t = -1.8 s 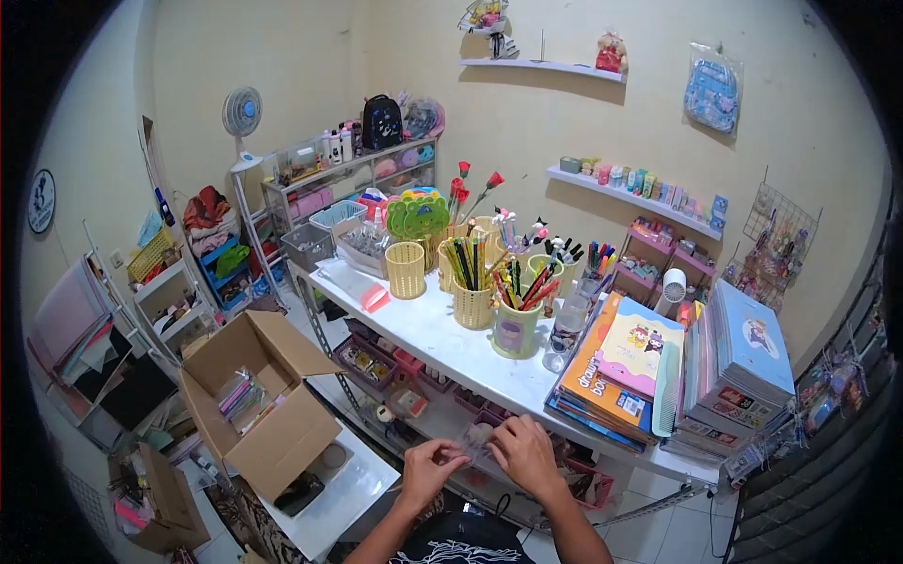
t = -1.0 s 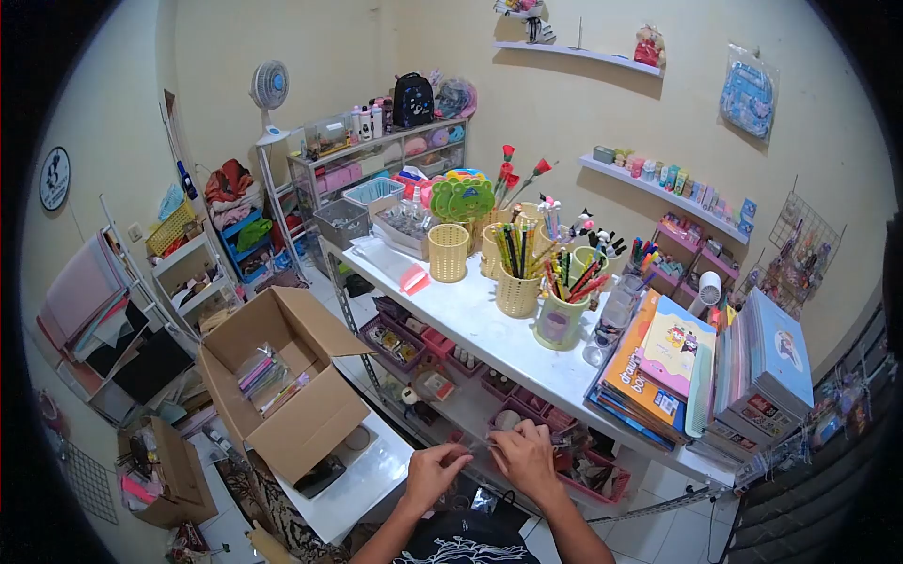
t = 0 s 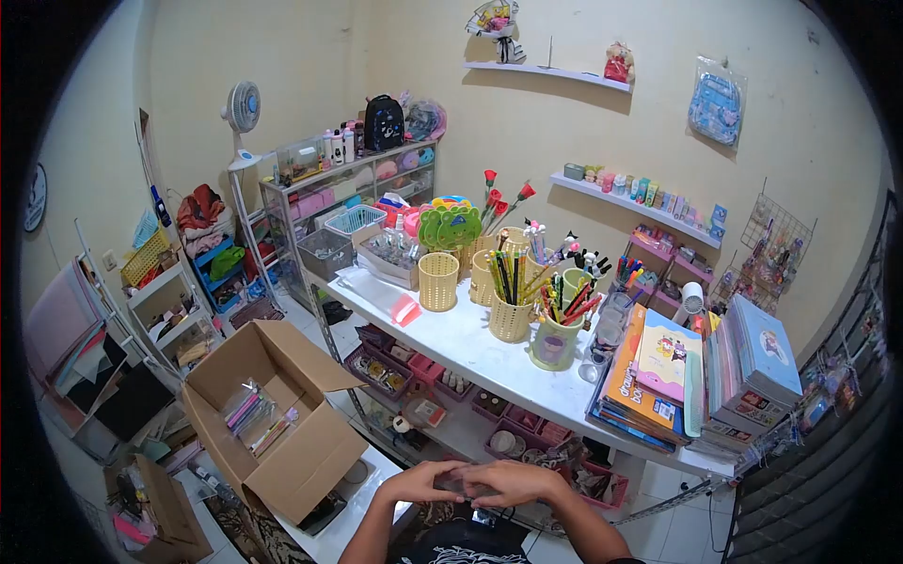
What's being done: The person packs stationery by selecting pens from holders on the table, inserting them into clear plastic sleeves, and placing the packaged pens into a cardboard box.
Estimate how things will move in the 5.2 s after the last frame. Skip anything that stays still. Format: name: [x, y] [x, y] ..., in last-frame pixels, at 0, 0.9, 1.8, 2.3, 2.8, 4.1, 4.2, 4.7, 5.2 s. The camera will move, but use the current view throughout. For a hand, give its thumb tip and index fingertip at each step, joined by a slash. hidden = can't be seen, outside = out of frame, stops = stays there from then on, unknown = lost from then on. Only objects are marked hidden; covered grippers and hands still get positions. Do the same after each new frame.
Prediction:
clear plastic sleeve: [454, 488] [443, 483] [432, 493] [435, 489] [438, 490] [424, 498] [426, 497] [437, 496] [441, 484]
yellow pencil: hidden hidden [522, 273] [503, 380] [444, 493] [428, 503] [430, 502] hidden hidden
yellow pencil: hidden hidden hidden hidden hidden [504, 324] [491, 375] [450, 475] hidden
left hand: [462, 500]/[471, 469] [462, 474]/[472, 450] [453, 486]/[462, 461] [454, 484]/[461, 457] [453, 473]/[461, 455] [436, 477]/[444, 454] [439, 480]/[448, 456] [446, 479]/[457, 458] [449, 474]/[459, 456]
right hand: [476, 507]/[464, 488] [498, 402]/[486, 382] [526, 250]/[530, 244] [545, 326]/[553, 314] [484, 415]/[486, 406] [558, 278]/[560, 269] [532, 329]/[534, 321] [470, 443]/[469, 435] [615, 301]/[614, 293]

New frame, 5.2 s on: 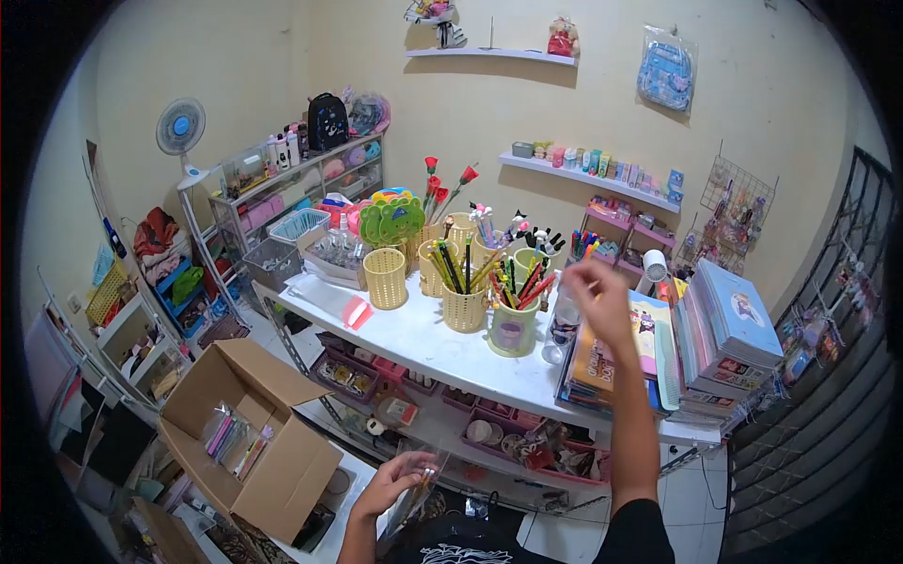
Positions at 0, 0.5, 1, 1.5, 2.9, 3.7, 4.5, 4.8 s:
clear plastic sleeve: [416, 488] [414, 489] [422, 488] [434, 494] [418, 506] [433, 492] [438, 499] [435, 500]
blue pen: hidden [590, 260] [516, 382] [496, 421] [422, 511] [441, 495] [445, 502] [440, 504]
orange pen: hidden hidden hidden hidden [589, 256] [520, 386] [450, 465] [429, 506]
left hand: [422, 477]/[430, 457] [420, 475]/[427, 454] [434, 478]/[443, 453] [442, 488]/[454, 460] [420, 495]/[429, 470] [440, 485]/[453, 458] [442, 488]/[453, 465] [436, 489]/[450, 467]
right hand: [568, 281]/[566, 272] [610, 241]/[613, 236] [569, 346]/[573, 335] [535, 391]/[539, 382] [590, 250]/[592, 245] [561, 347]/[561, 336] [467, 448]/[461, 436] [489, 415]/[487, 403]

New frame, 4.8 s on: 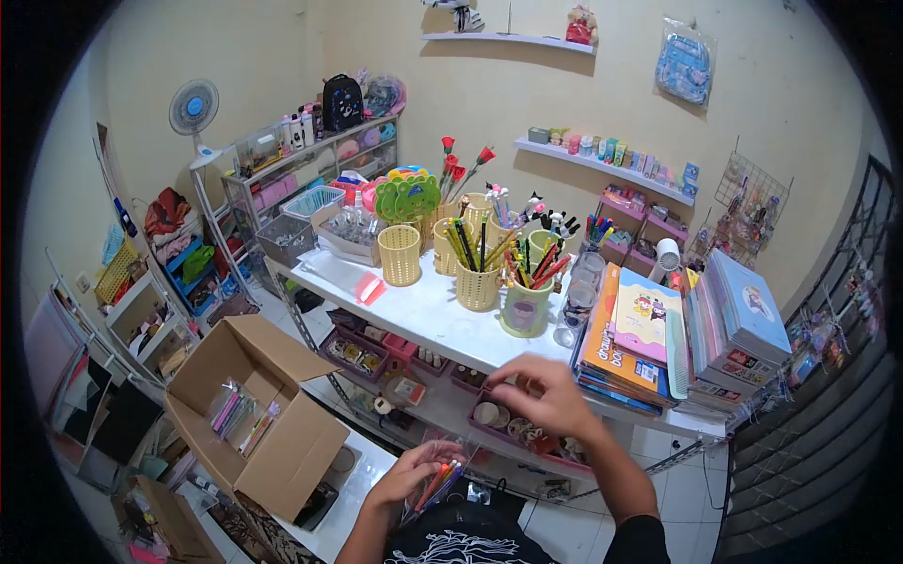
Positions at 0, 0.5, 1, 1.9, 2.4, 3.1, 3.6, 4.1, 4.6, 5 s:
clear plastic sleeve: [440, 479] [418, 488] [402, 485] [430, 473] [434, 481] [425, 475] [420, 468] [433, 463] [405, 455] [388, 467]
blue pen: [446, 484] [427, 491] [411, 485] [436, 479] [443, 487] [437, 483] [431, 472] [441, 468] hidden hidden
orange pen: [435, 485] [416, 492] [400, 488] [425, 479] [433, 486] [429, 484] [424, 474] [434, 465] hidden hidden
purple pen with character topper: hidden hidden [527, 212] [496, 365] [450, 438] [424, 467] [418, 469] [427, 461] hidden hidden
left hand: [442, 468]/[457, 446] [422, 471]/[432, 449] [401, 466]/[408, 445] [432, 464]/[446, 440] [439, 471]/[454, 446] [426, 466]/[438, 441] [395, 453]/[432, 428] [432, 453]/[423, 431] [415, 456]/[406, 443] [389, 464]/[379, 452]
right hand: [501, 392]/[499, 380] [561, 198]/[561, 195] [540, 220]/[538, 212] [544, 344]/[543, 318] [480, 422]/[474, 405] [451, 441]/[436, 423] [438, 468]/[433, 434] [445, 450]/[445, 438] [426, 441]/[423, 433] [402, 445]/[398, 437]

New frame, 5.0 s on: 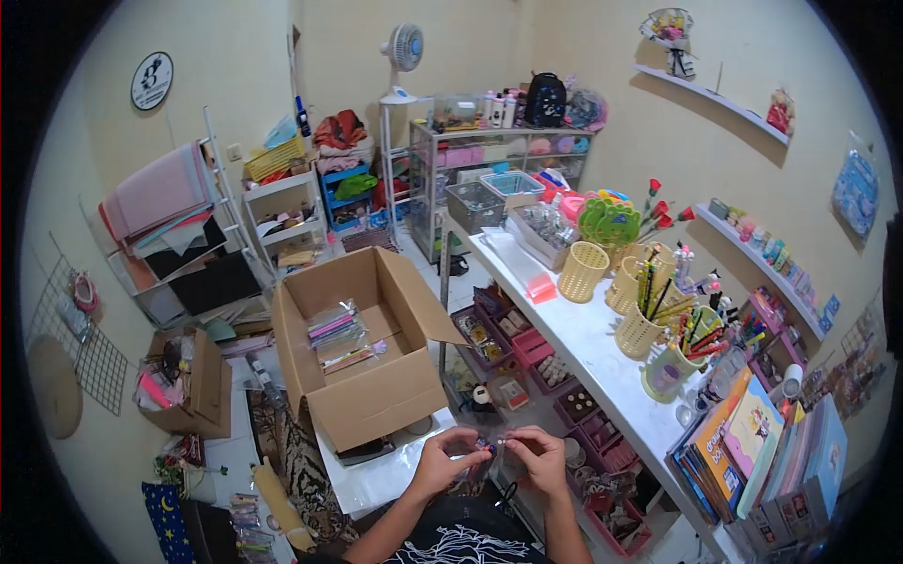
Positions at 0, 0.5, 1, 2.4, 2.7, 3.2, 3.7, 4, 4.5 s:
clear plastic sleeve: [483, 457] [483, 467] [499, 480] [434, 488] [428, 487] [433, 487] [435, 488] [435, 481] [437, 490]
left hand: [485, 455]/[481, 440] [476, 462]/[475, 445] [490, 476]/[488, 460] [425, 485]/[423, 471] [405, 477]/[416, 467] [402, 475]/[410, 472] [402, 474]/[397, 472] [411, 483]/[407, 473] [409, 485]/[406, 475]
right hand: [509, 444]/[509, 436] [502, 453]/[500, 443] [519, 460]/[522, 451] [444, 471]/[442, 464] [447, 466]/[444, 463] [457, 463]/[454, 455] [462, 463]/[460, 456] [458, 477]/[457, 459] [461, 477]/[458, 462]

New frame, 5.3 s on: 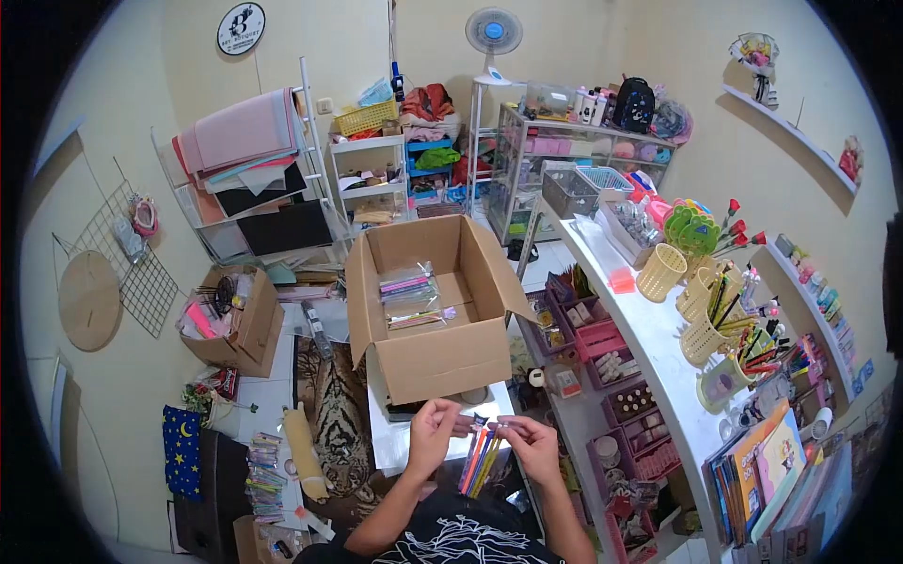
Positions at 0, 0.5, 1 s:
clear plastic sleeve: [480, 451] [467, 408] [453, 435]
orange pen: [473, 462] [460, 456] [449, 449]
purple pen with character topper: [470, 451] [457, 448] [444, 444]
left hand: [458, 411]/[458, 413] [476, 436]/[466, 404] [450, 424]/[447, 416]
right hand: [501, 432]/[499, 419] [477, 427]/[480, 408] [482, 421]/[479, 414]

